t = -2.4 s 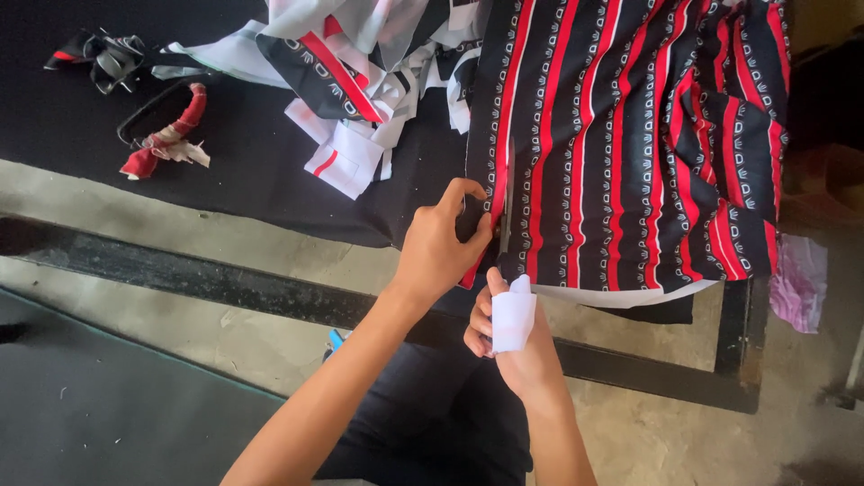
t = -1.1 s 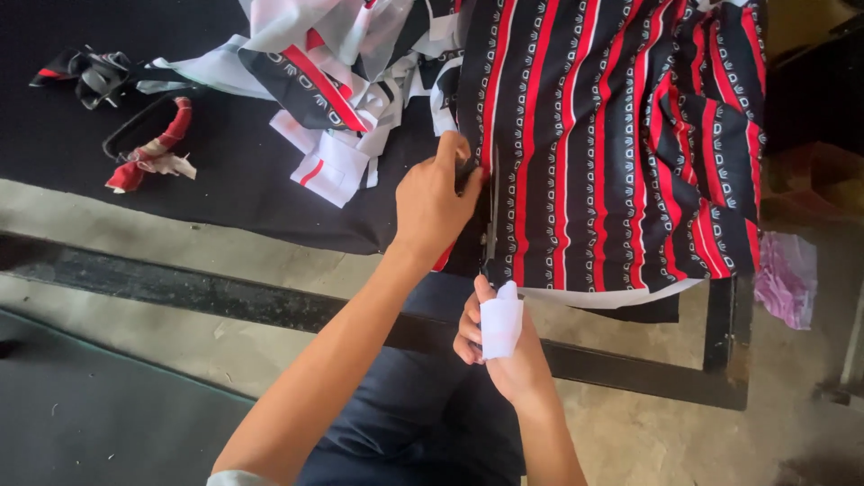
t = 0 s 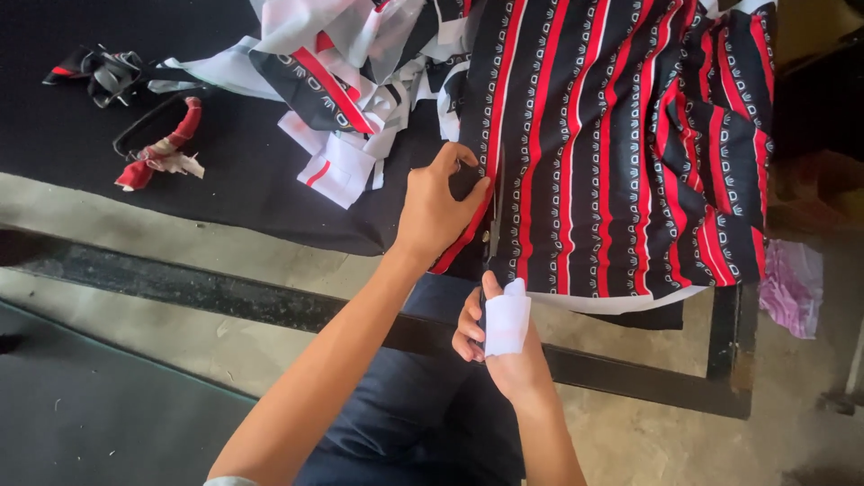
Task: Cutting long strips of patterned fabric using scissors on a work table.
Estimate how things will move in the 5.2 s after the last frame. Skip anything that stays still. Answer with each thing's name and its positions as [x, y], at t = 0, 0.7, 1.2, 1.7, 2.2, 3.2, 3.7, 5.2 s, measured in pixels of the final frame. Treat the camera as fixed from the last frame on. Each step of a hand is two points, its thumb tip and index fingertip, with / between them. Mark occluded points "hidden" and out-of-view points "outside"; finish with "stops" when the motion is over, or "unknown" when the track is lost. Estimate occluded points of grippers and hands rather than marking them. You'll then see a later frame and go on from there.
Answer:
left hand: [486, 180]/[472, 166] [486, 180]/[474, 164] [487, 183]/[474, 166] [486, 185]/[472, 167] [484, 185]/[472, 169] [482, 182]/[480, 174] [483, 183]/[481, 178] [481, 187]/[477, 183]
right hand: [491, 279]/[477, 325] [510, 296]/[471, 307] [513, 303]/[474, 313] [520, 294]/[480, 302] [509, 287]/[476, 300] [518, 287]/[478, 297] [520, 287]/[477, 298] [513, 289]/[484, 288]

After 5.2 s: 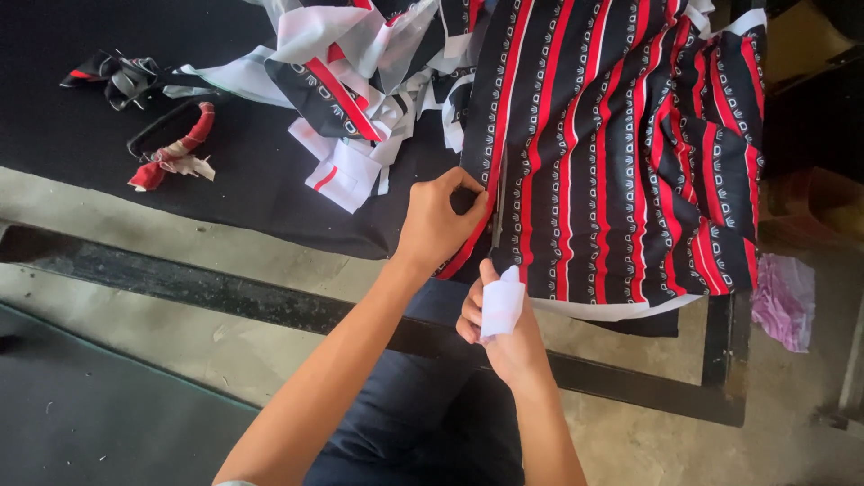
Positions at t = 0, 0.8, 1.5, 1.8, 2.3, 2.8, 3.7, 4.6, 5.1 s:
black-handled scissors: [491, 235] [491, 229] [490, 227] [495, 225] [494, 221] [497, 216] stops
left hand: [486, 194]/[482, 190] [489, 197]/[485, 191] [493, 167]/[455, 157] [490, 161]/[474, 151] [498, 156]/[478, 131] [494, 159]/[476, 131] [490, 164]/[471, 135] [486, 166]/[472, 138] [482, 163]/[487, 150]
right hand: [515, 293]/[487, 292] [509, 279]/[475, 284] [508, 280]/[473, 282] [509, 282]/[474, 282] [509, 279]/[475, 279] [519, 280]/[476, 282] [506, 264]/[475, 281] [518, 273]/[476, 272] [505, 261]/[473, 281]

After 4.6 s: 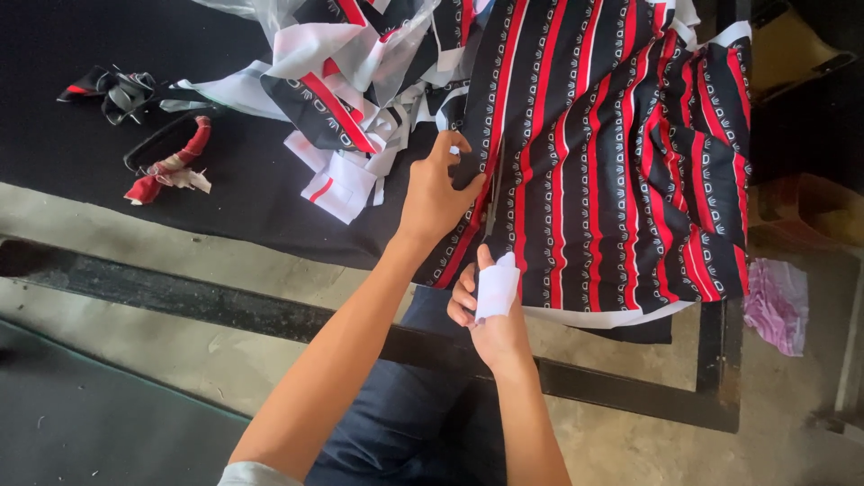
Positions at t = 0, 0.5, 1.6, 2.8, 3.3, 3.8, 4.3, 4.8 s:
black-handled scissors: [487, 220] [488, 222] [487, 221] [496, 215] [502, 208] stops
left hand: [480, 176]/[465, 149] [476, 173]/[480, 161] [478, 180]/[481, 169] [488, 161]/[473, 138] [490, 153]/[471, 119] [484, 153]/[474, 131] stops
right hand: [513, 281]/[471, 280] [500, 269]/[469, 289] [492, 256]/[470, 284] [507, 243]/[491, 272] [521, 251]/[495, 271] [538, 267]/[492, 270] [512, 261]/[480, 273] [518, 266]/[484, 267]

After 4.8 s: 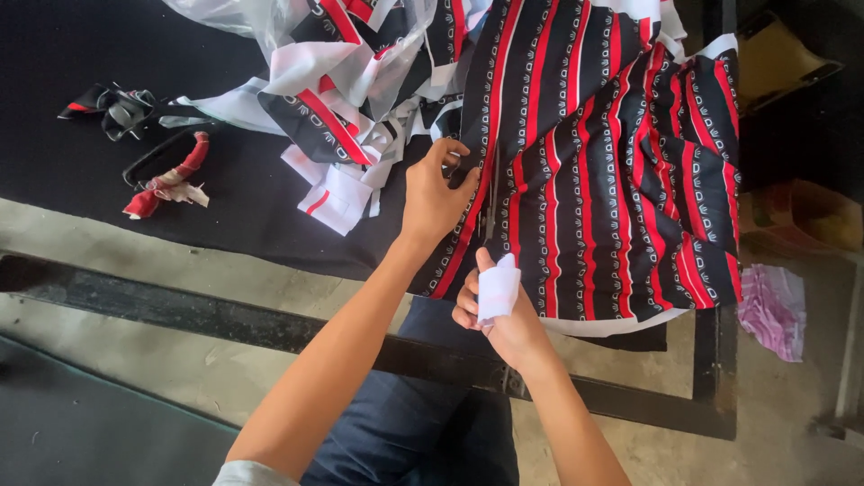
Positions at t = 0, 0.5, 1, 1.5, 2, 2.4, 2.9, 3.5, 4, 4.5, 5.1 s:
black-handled scissors: [487, 219] [489, 217] [491, 217] [504, 227] [517, 245] [511, 231] [506, 224] [528, 251] stops
left hand: [474, 170]/[463, 152] [473, 173]/[463, 155] [474, 175]/[463, 156] [477, 187]/[470, 165] [477, 189]/[473, 166] [482, 180]/[469, 162] [489, 173]/[464, 147] [496, 203]/[507, 155] [495, 208]/[503, 177] [501, 208]/[501, 183] [501, 214]/[502, 185]
right hand: [509, 279]/[476, 281] [508, 267]/[483, 274] [507, 259]/[484, 271] [524, 266]/[501, 287] [540, 276]/[527, 314] [519, 261]/[505, 302] [517, 258]/[499, 293] [537, 289]/[528, 329] [580, 311]/[534, 321] [586, 312]/[537, 322] [578, 309]/[537, 321]

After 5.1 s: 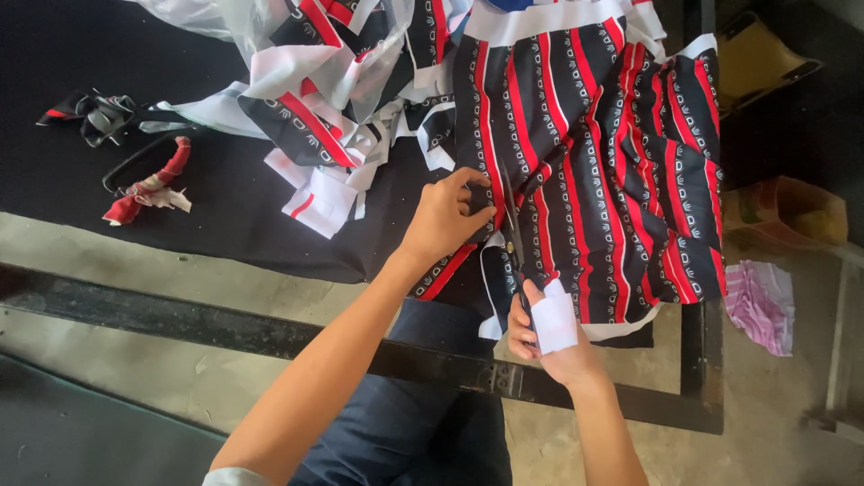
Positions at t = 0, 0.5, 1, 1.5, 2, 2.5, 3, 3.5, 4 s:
left hand: [487, 214]/[487, 185] [488, 215]/[486, 186] [490, 216]/[487, 187] [489, 220]/[488, 190] [478, 181]/[455, 164] [485, 183]/[473, 184] [487, 193]/[472, 158] [485, 197]/[472, 159] [484, 199]/[479, 172]
right hand: [566, 307]/[526, 320] [566, 300]/[524, 314] [566, 299]/[524, 314] [559, 295]/[522, 308] [564, 303]/[525, 312] [545, 296]/[521, 318] [550, 294]/[520, 317] stops

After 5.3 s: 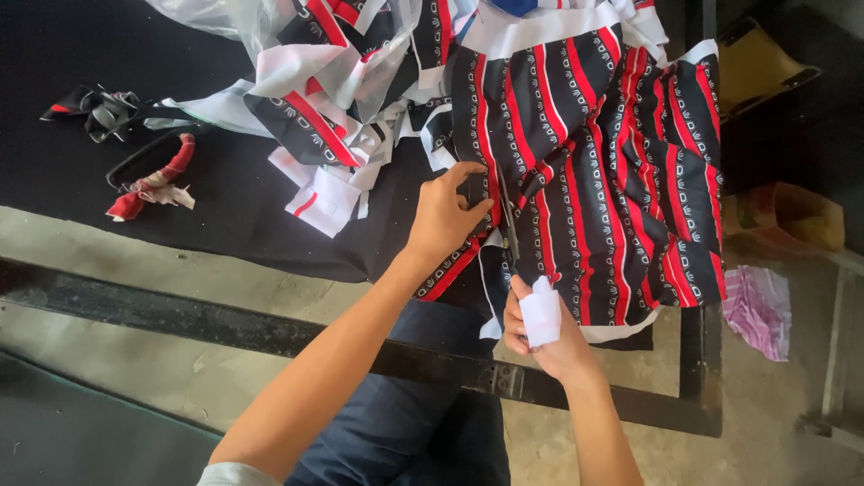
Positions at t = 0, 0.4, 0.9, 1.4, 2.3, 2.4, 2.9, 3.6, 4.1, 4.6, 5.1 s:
left hand: [484, 203]/[479, 174] [484, 204]/[479, 174] [483, 208]/[480, 177] [483, 201]/[477, 173] [480, 197]/[474, 172] [480, 197]/[475, 172] [479, 197]/[482, 179] [478, 202]/[483, 181] [477, 206]/[482, 186] [477, 209]/[482, 190] [482, 196]/[461, 164]
right hand: [551, 298]/[525, 312] [552, 297]/[521, 308] [555, 293]/[522, 305] [561, 303]/[529, 314] [545, 286]/[530, 316] [543, 286]/[528, 315] [542, 285]/[528, 318] [530, 280]/[524, 316] stops

